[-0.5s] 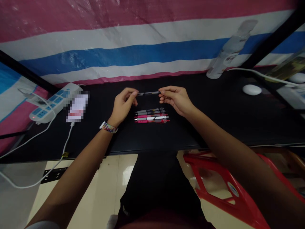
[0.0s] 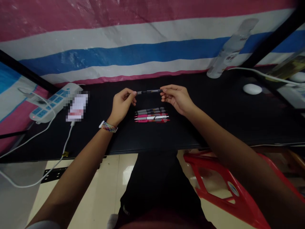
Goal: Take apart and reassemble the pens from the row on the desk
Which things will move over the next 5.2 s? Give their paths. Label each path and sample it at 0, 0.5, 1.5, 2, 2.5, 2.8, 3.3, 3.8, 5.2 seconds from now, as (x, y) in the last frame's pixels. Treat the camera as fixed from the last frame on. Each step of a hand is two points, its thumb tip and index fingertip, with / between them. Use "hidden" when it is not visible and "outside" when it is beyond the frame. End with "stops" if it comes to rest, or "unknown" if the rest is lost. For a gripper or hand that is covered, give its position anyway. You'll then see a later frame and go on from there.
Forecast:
left hand: (138, 91)/(135, 97) (135, 90)/(132, 89) (132, 93)/(130, 89) (138, 96)/(136, 93) (140, 97)/(136, 91) (141, 97)/(137, 88) (140, 95)/(140, 92) stops
right hand: (159, 90)/(161, 89) (166, 88)/(166, 87) (169, 89)/(167, 86) (163, 91)/(162, 88) (160, 92)/(159, 90) (160, 92)/(160, 90) (160, 93)/(159, 90) (158, 92)/(159, 90) (166, 85)/(161, 82)

